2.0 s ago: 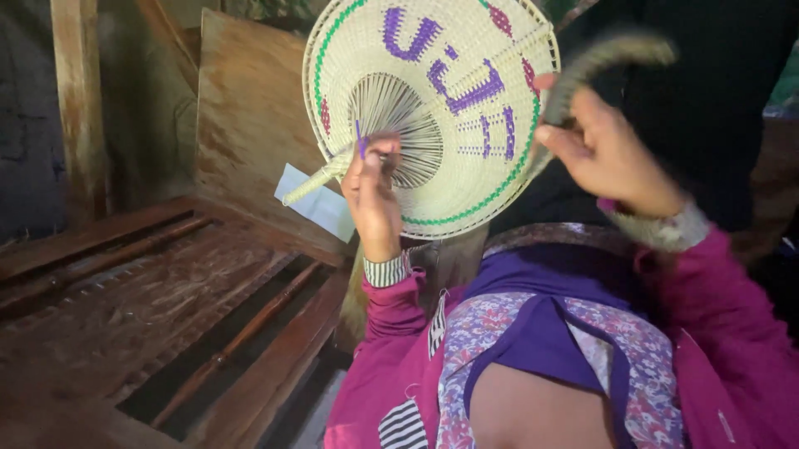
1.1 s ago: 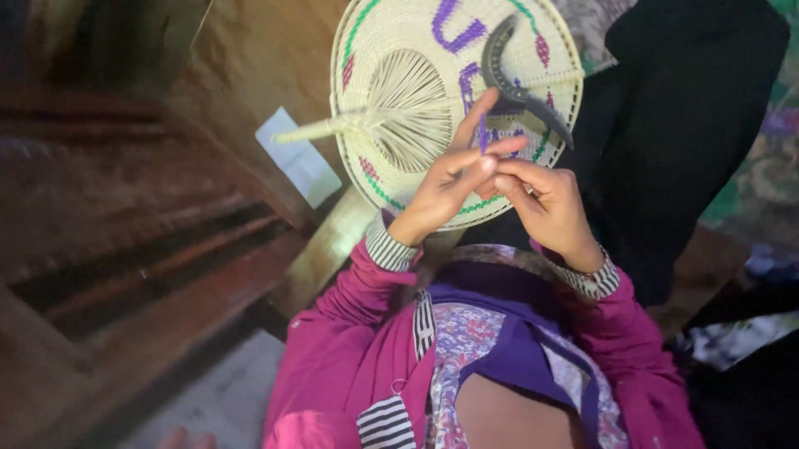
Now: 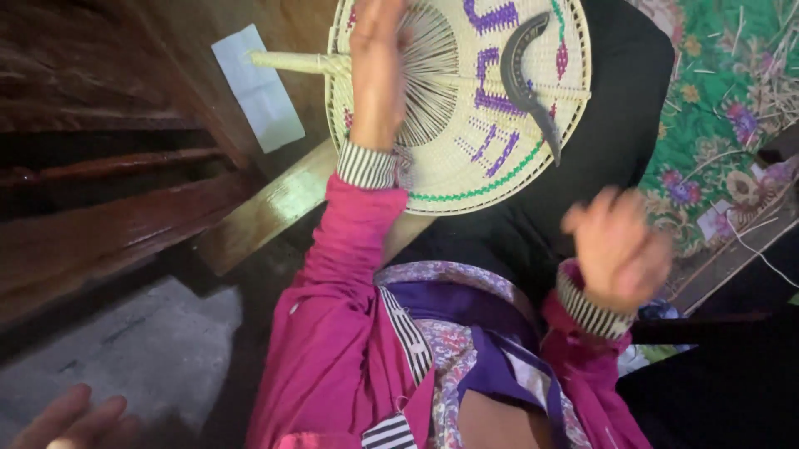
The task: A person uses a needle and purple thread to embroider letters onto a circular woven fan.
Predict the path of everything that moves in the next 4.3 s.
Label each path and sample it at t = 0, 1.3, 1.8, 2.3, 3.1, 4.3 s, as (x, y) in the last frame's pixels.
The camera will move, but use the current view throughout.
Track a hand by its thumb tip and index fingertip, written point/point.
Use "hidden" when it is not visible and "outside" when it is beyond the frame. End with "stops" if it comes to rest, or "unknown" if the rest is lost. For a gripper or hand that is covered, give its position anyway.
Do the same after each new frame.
round woven fan: (456, 81) (456, 81) (473, 82) (481, 78) (480, 80) (478, 67)
purple thread: hidden (617, 70) (623, 69) (611, 65) (541, 60) (510, 41)
metal needle: hidden (562, 119) (559, 123) (556, 114) (525, 111) (524, 105)
left hand: (397, 4)/outside (398, 62)/(366, 21) (509, 155)/(497, 108) (499, 165)/(505, 113) (500, 167)/(507, 108) (491, 93)/(501, 75)
right hand: (626, 282)/(630, 282) (607, 108)/(610, 119) (614, 111)/(616, 114) (611, 109)/(610, 114) (565, 86)/(563, 85) (552, 71)/(551, 72)

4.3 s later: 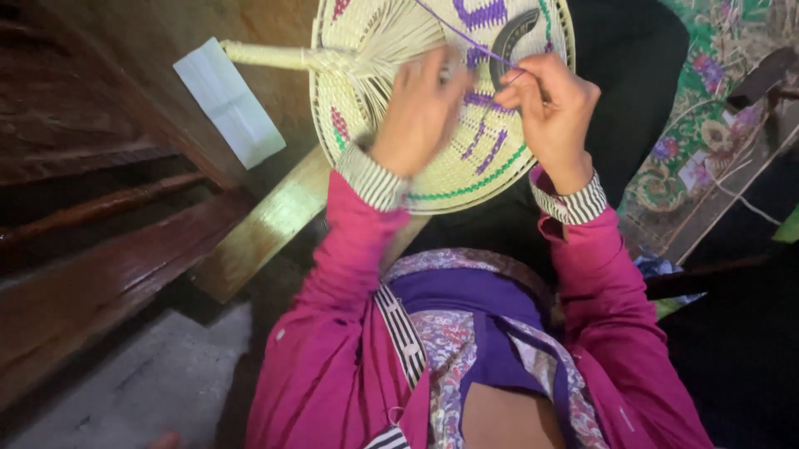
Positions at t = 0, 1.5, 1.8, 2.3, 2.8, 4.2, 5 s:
round woven fan: (442, 70) (451, 80) (452, 82) (451, 81) (448, 78) (456, 79) (457, 79)
purple thread: (472, 42) (503, 44) (503, 48) (494, 44) (492, 46) (479, 83) (473, 56)
metal needle: (492, 107) (492, 121) (498, 120) (492, 120) (489, 119) (492, 132) (498, 121)
left hand: (457, 95)/(466, 77) (457, 213)/(475, 143) (455, 207)/(478, 142) (454, 190)/(478, 139) (451, 193)/(473, 137) (464, 196)/(472, 155) (462, 203)/(480, 147)
right hand: (517, 71)/(516, 73) (523, 64)/(529, 64) (528, 68)/(535, 75) (513, 62)/(517, 65) (507, 69)/(514, 65) (516, 117)/(514, 122) (517, 78)/(531, 75)

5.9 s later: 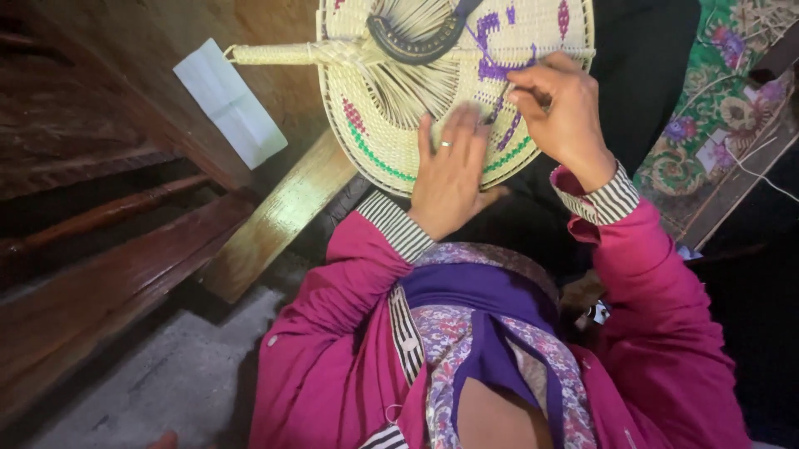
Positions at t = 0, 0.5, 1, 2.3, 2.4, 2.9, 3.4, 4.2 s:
purple thread: (487, 55) (513, 68) (513, 83) (511, 83) (539, 64) (539, 64) (507, 93) (521, 33)
metal needle: (501, 100) (492, 107) (463, 199) (526, 109) (531, 103) (504, 114) (503, 111) (502, 105)
left hand: (504, 191)/(486, 121) (479, 151)/(465, 142) (452, 228)/(440, 234) (470, 127)/(493, 103) (466, 136)/(492, 100) (466, 147)/(467, 132) (471, 209)/(475, 159) (469, 189)/(480, 169)
right hand: (516, 95)/(513, 80) (505, 72)/(531, 63) (530, 118)/(528, 115) (566, 102)/(557, 105) (568, 77)/(562, 72) (541, 94)/(540, 93) (508, 98)/(505, 107) (533, 52)/(532, 54)

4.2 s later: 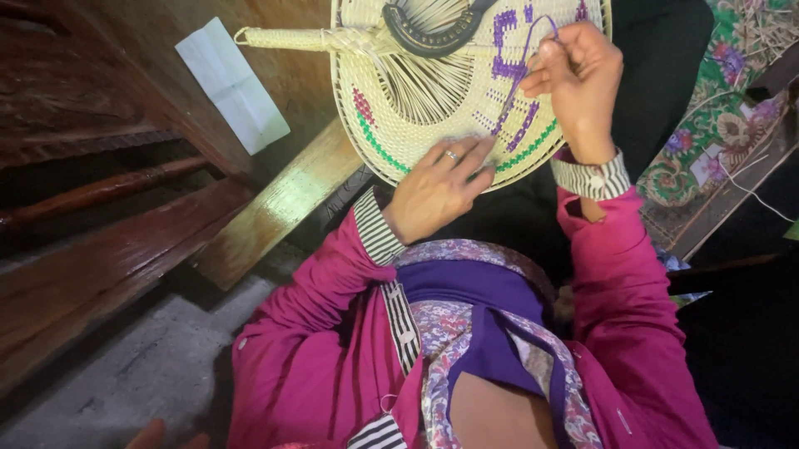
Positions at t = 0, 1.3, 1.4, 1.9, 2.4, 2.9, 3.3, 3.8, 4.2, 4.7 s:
purple thread: (537, 25) (523, 33) (523, 30) (495, 83) (522, 36) (525, 32) (521, 59) (510, 93) (517, 96) (521, 114)
metal needle: (512, 100) (510, 108) (509, 106) (506, 115) (510, 103) (513, 97) (509, 105) (501, 126) (494, 143) (485, 164)
left hand: (473, 184)/(487, 163) (474, 179)/(484, 164) (474, 178)/(484, 163) (476, 188)/(485, 164) (475, 185)/(483, 164) (481, 176)/(495, 151) (484, 174)/(492, 158) (491, 160)/(474, 142) (488, 163)/(476, 146) (468, 195)/(453, 197)
right hand: (547, 46)/(546, 48) (548, 62)/(547, 59) (549, 61)/(547, 56) (520, 91)/(517, 86) (537, 62)/(550, 68) (545, 49)/(551, 54) (524, 68)/(533, 83) (540, 117)/(500, 94) (547, 122)/(546, 70) (548, 121)/(522, 85)

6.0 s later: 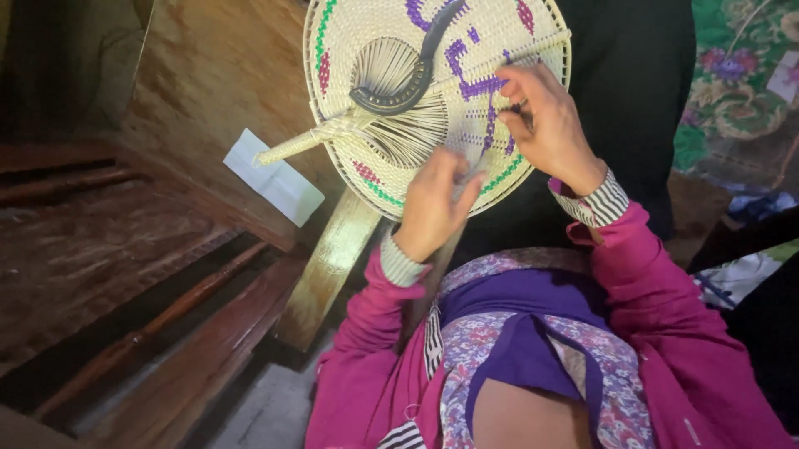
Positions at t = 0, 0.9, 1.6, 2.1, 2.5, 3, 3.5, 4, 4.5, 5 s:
curved black knife: (421, 80) (421, 80) (421, 80) (421, 80) (421, 80) (433, 61) (579, 124) (571, 129) (568, 131) (472, 67)
purple thread: (487, 143) (485, 149) (483, 151) (482, 151) (484, 152) (483, 154) (473, 156) (470, 155) (405, 120) (403, 121)
left hand: (480, 179)/(464, 171) (475, 172)/(480, 151) (476, 170)/(474, 165) (474, 172)/(473, 165) (471, 180)/(477, 166) (474, 175)/(472, 168) (467, 169)/(463, 163) (469, 157)/(459, 159) (421, 98)/(410, 99) (399, 130)/(413, 136)
right hand: (510, 118)/(499, 75) (508, 115)/(500, 96) (506, 115)/(498, 98) (507, 115)/(498, 98) (489, 78)/(483, 55) (473, 63)/(462, 40) (532, 137)/(563, 118) (516, 137)/(541, 137) (517, 138)/(538, 142) (489, 132)/(496, 98)

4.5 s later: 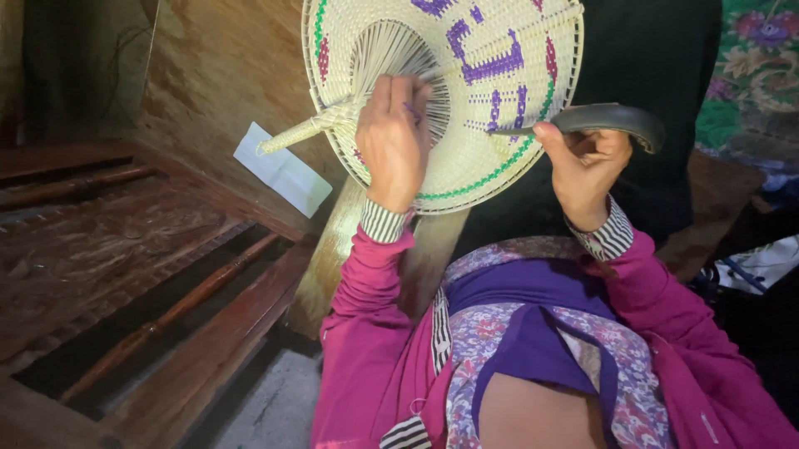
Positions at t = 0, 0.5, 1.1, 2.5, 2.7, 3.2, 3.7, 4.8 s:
round woven fan: (442, 72) (442, 72) (442, 72) (442, 72) (442, 72) (442, 72) (442, 72) (460, 71)
curved black knife: (589, 116) (484, 52) (421, 134) stops
purple thread: (413, 112) (411, 114) (421, 131) (486, 185) (453, 168) (490, 197) (468, 233) (493, 60)
metal needle: hidden hidden hidden hidden (482, 205) hidden hidden (526, 101)
left hand: (429, 89)/(417, 91) (407, 124)/(422, 129) (420, 132)/(440, 139) (512, 200)/(504, 179) (479, 175)/(476, 171) (514, 209)/(494, 179) (503, 206)/(503, 196) (494, 210)/(500, 158)
right hand: (533, 126)/(556, 130) (502, 121)/(509, 84) (463, 201)/(461, 177) (496, 201)/(491, 194) (494, 216)/(484, 210) (499, 203)/(492, 192) (498, 200)/(489, 196) (556, 69)/(564, 74)

